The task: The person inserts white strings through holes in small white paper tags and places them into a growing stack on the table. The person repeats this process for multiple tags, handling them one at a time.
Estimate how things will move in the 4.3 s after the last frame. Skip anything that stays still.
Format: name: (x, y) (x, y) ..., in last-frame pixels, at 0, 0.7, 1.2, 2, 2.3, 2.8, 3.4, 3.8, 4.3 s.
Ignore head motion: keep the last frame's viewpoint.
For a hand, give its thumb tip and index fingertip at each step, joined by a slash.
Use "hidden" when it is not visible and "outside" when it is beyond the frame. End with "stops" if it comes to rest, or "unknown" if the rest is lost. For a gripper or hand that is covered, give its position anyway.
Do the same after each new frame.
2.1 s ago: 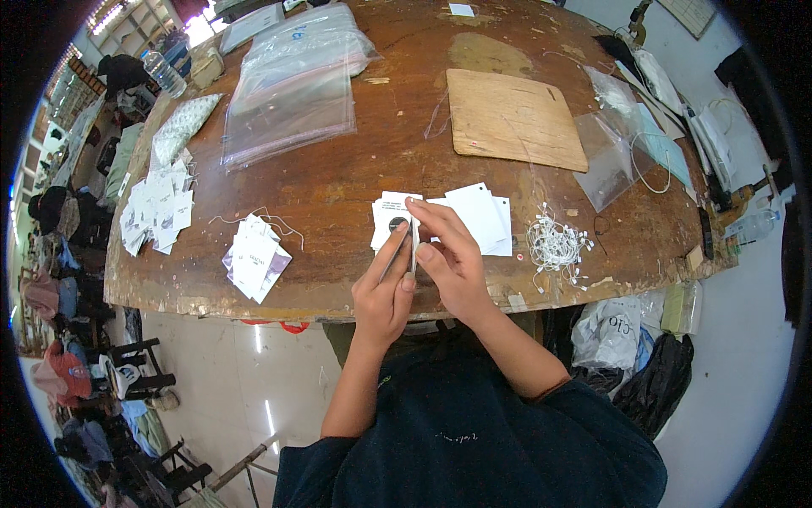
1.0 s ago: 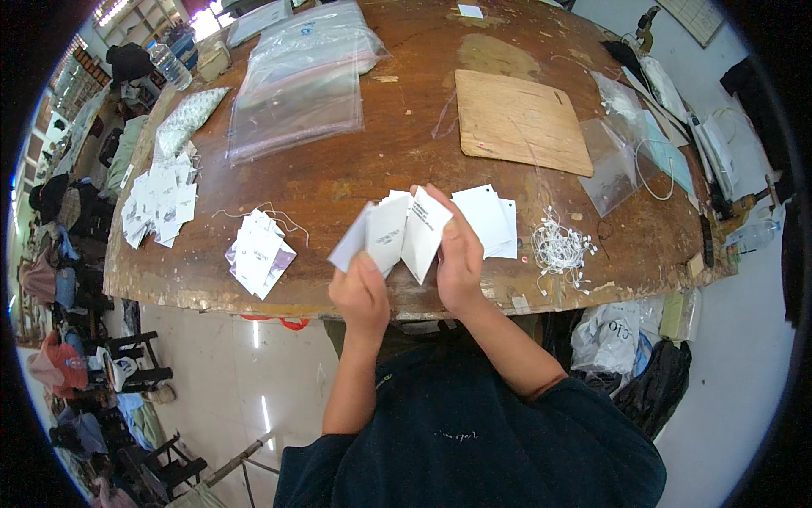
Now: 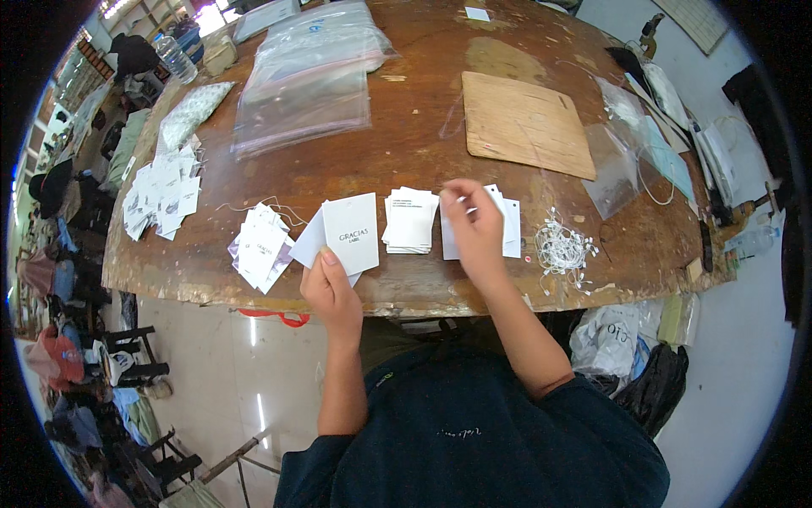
purple and white thank-you tag: (311, 241) (365, 226) (368, 226) (372, 225) (391, 220) (413, 244) (428, 246) (433, 247) (425, 252)
white GRACIAS tag: (351, 234) (411, 220) (411, 227) (453, 209) (460, 227) (441, 250) (398, 229) (403, 229) (395, 235)
left hand: (329, 251)/(344, 257) (369, 245)/(343, 219) (413, 258)/(404, 238) (368, 225)/(356, 218) (371, 232)/(366, 218) (397, 236)/(392, 229) (406, 234)/(398, 221) (412, 235)/(403, 221) (402, 241)/(394, 230)
right hand: (431, 205)/(442, 188) (422, 222)/(432, 218) (405, 238)/(416, 202) (457, 200)/(458, 183) (454, 204)/(466, 211) (439, 213)/(430, 209) (427, 225)/(425, 209) (431, 227)/(428, 208) (558, 218)/(562, 214)

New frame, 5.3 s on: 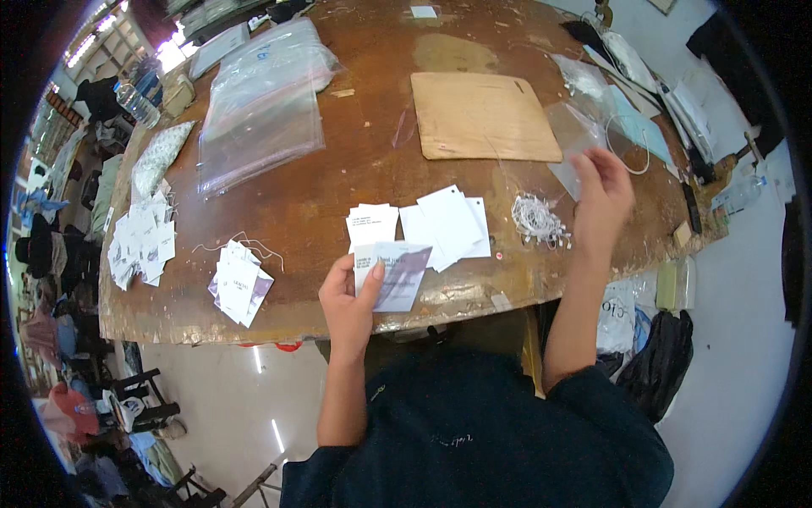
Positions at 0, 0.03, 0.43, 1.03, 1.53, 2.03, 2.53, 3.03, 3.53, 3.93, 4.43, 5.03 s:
purple and white thank-you tag: (400, 277) (401, 276) (402, 271) (396, 271) (360, 279) (261, 280) stops
white GRACIAS tag: (364, 262) (364, 263) (364, 259) (372, 263) (324, 263) (237, 266) (239, 283) stops
white GRACIAS tag: (373, 225) (373, 225) (373, 225) (373, 225) (373, 225) (368, 230) (370, 217) (310, 279) (321, 273) (337, 266) (352, 263) (335, 260)
white plastic-tipped string: (577, 174) (584, 179) (583, 149) (399, 243) (351, 272) (264, 246) hidden hidden hidden hidden hidden hidden
white-backed purple tag: (450, 225) (450, 225) (450, 225) (450, 225) (450, 225) (450, 225) (441, 218) (434, 214) (439, 222) (443, 223) (397, 256) (350, 270)
left hand: (377, 265)/(369, 253) (376, 265)/(369, 252) (379, 261)/(370, 250) (386, 263)/(377, 249) (363, 285)/(361, 279) (259, 276)/(245, 270) (330, 254)/(317, 242) (299, 265)/(313, 229) (284, 258)/(335, 223) (337, 246)/(321, 226) (323, 247)/(316, 219) (346, 250)/(334, 229)
right hand: (585, 163)/(592, 155) (590, 161)/(597, 153) (580, 145)/(583, 140) (404, 245)/(406, 241) (358, 269)/(367, 269) (377, 242)/(385, 199) (376, 254)/(385, 198) (420, 227)/(437, 194) (446, 211)/(456, 186) (458, 203)/(461, 183) (411, 231)/(411, 221) (373, 246)/(368, 238)

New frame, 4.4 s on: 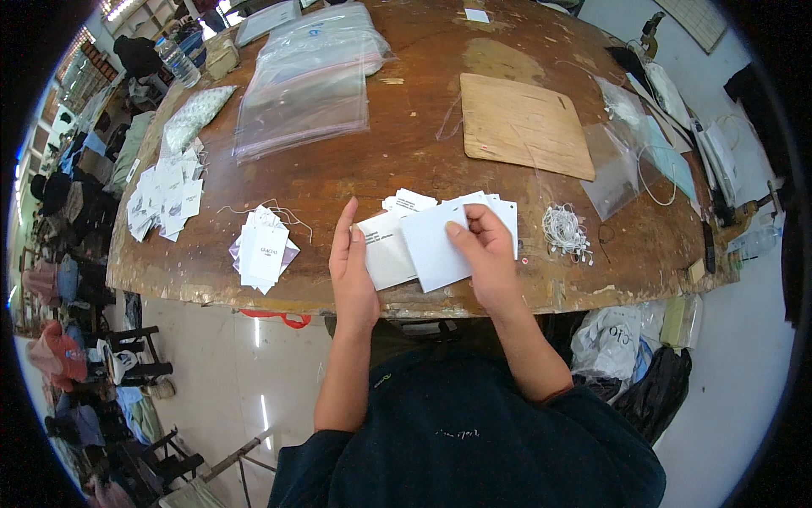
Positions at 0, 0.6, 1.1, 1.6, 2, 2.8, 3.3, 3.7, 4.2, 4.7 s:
white GRACIAS tag: (386, 249) (370, 243) (356, 237) hidden hidden hidden hidden hidden hidden (328, 241)
white-backed purple tag: (438, 246) (392, 253) (393, 255) (398, 251) (407, 246) (410, 252) (415, 256) (414, 253) (414, 253) (354, 269)
white plastic-tipped string: hidden hidden hidden hidden hidden (583, 195) (592, 179) (436, 230) (426, 243) (415, 202)
left hand: (357, 229)/(353, 201) (380, 235)/(370, 214) (371, 234)/(374, 224) (370, 236)/(381, 222) (388, 236)/(388, 219) (399, 242)/(387, 229) (409, 248)/(397, 231) (412, 245)/(398, 230) (421, 262)/(413, 249) (343, 266)/(350, 257)
right hand: (448, 227)/(447, 217) (409, 236)/(404, 227) (409, 238)/(414, 223) (422, 225)/(426, 206) (428, 224)/(432, 207) (592, 180)/(593, 177) (614, 150)/(607, 153) (439, 241)/(438, 240) (433, 242)/(433, 241) (461, 181)/(459, 190)

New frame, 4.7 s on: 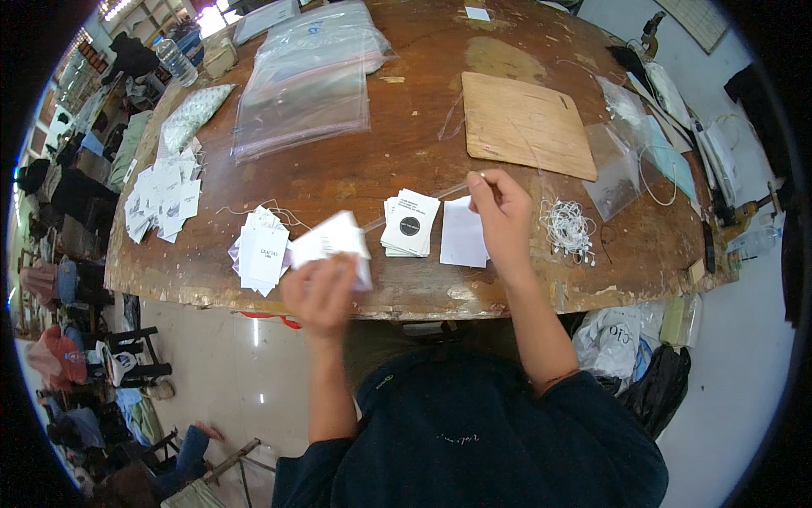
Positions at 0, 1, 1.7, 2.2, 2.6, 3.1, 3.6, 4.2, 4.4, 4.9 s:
white GRACIAS tag: (330, 243) (265, 239) stops
white-backed purple tag: (357, 272) (283, 255) stops
white plastic-tipped string: (419, 203) (288, 216) (288, 216) (288, 216) (288, 216) (288, 216) (288, 216) hidden hidden hidden
white tag with black circle: (411, 222) (397, 246) (357, 242) (381, 237) (388, 232) (399, 225) (398, 224) (402, 217) (403, 215) (406, 210)
white-backed purple tag: (463, 231) (463, 231) (466, 224) (492, 228) (423, 262) (428, 254) (430, 257) (436, 252) stops
white plastic-tipped string: hidden hidden hidden hidden hidden hidden hidden hidden (547, 207) (599, 189)
white tag with black circle: hidden (406, 214) (386, 229) stops
left hand: (345, 268)/(352, 259) (392, 248)/(378, 220) (349, 251)/(344, 239) (373, 244)/(372, 227) (420, 251)/(423, 237) (411, 240)/(420, 232) (412, 244)/(422, 236) (418, 246)/(420, 233) stops
right hand: (465, 182)/(462, 191) (406, 289)/(408, 237) (462, 228)/(495, 195) (479, 215)/(496, 192) (437, 238)/(442, 225) (441, 235)/(447, 218) (445, 234)/(455, 220) (553, 205)/(560, 191) (544, 210)/(550, 202) (607, 185)/(603, 176)

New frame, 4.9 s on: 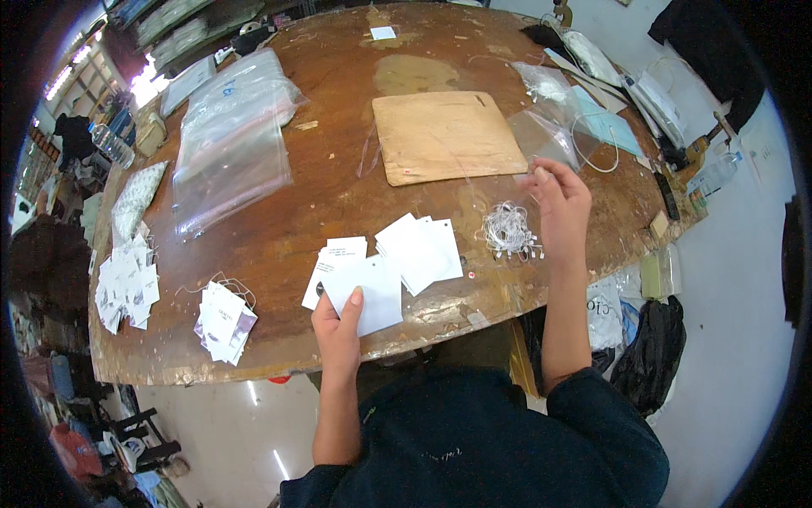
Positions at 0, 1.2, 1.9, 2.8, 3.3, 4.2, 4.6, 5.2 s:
white tag with black circle: (329, 264) hidden hidden (208, 305) (208, 314) stops
white-backed purple tag: (367, 295) (350, 310) (354, 310) (230, 317) stops
white plastic-tipped string: (523, 185) (364, 279) (363, 276) (236, 292) (225, 285) hidden hidden hidden
white tag with black circle: (316, 284) (316, 284) (316, 284) (316, 284) (325, 285) (327, 287) (332, 287) (326, 277)
white-backed purple tag: (410, 251) (410, 251) (410, 251) (401, 258) (400, 247) (432, 259) (427, 243) (369, 287)
left hand: (356, 292)/(356, 275) (347, 304)/(341, 287) (358, 311)/(350, 296) (241, 315)/(224, 301) (351, 294)/(313, 272) (329, 292)/(312, 267) (328, 290)/(319, 268) (353, 279)/(361, 270)
right hand: (533, 177)/(527, 168) (378, 271)/(374, 271) (368, 278)/(373, 276) (393, 237)/(396, 228) (395, 267)/(409, 229) (434, 220)/(434, 214) (432, 220)/(436, 217) (385, 258)/(382, 251)

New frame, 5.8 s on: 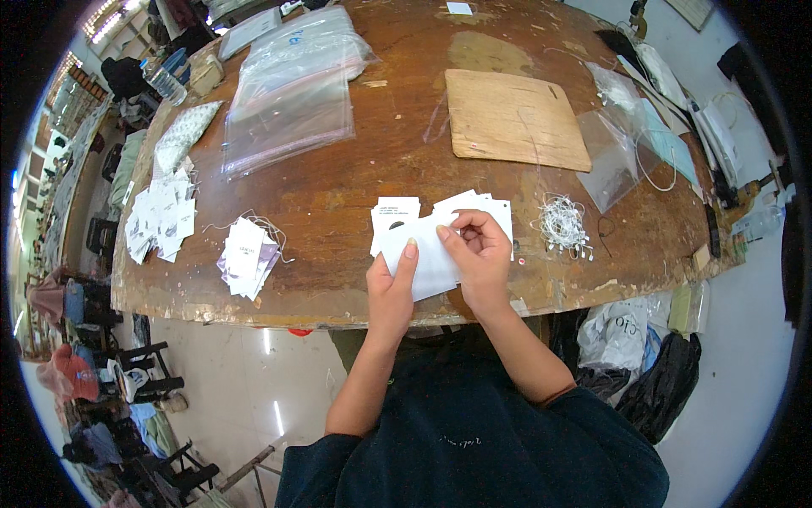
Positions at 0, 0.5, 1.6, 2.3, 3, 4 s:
white-backed purple tag: (421, 258) (416, 259) (443, 293) (413, 264) (409, 265) (270, 249)
white plastic-tipped string: hidden hidden (523, 192) (489, 222) (514, 241) (274, 229)
left hand: (410, 243)/(417, 236) (408, 248)/(406, 239) (439, 279)/(443, 249) (406, 252)/(407, 243) (412, 262)/(406, 241) (286, 255)/(272, 234)
right hand: (441, 231)/(451, 222) (505, 205)/(511, 195) (552, 173)/(541, 159) (491, 212)/(492, 219) (436, 247)/(435, 247) (439, 272)/(424, 254)

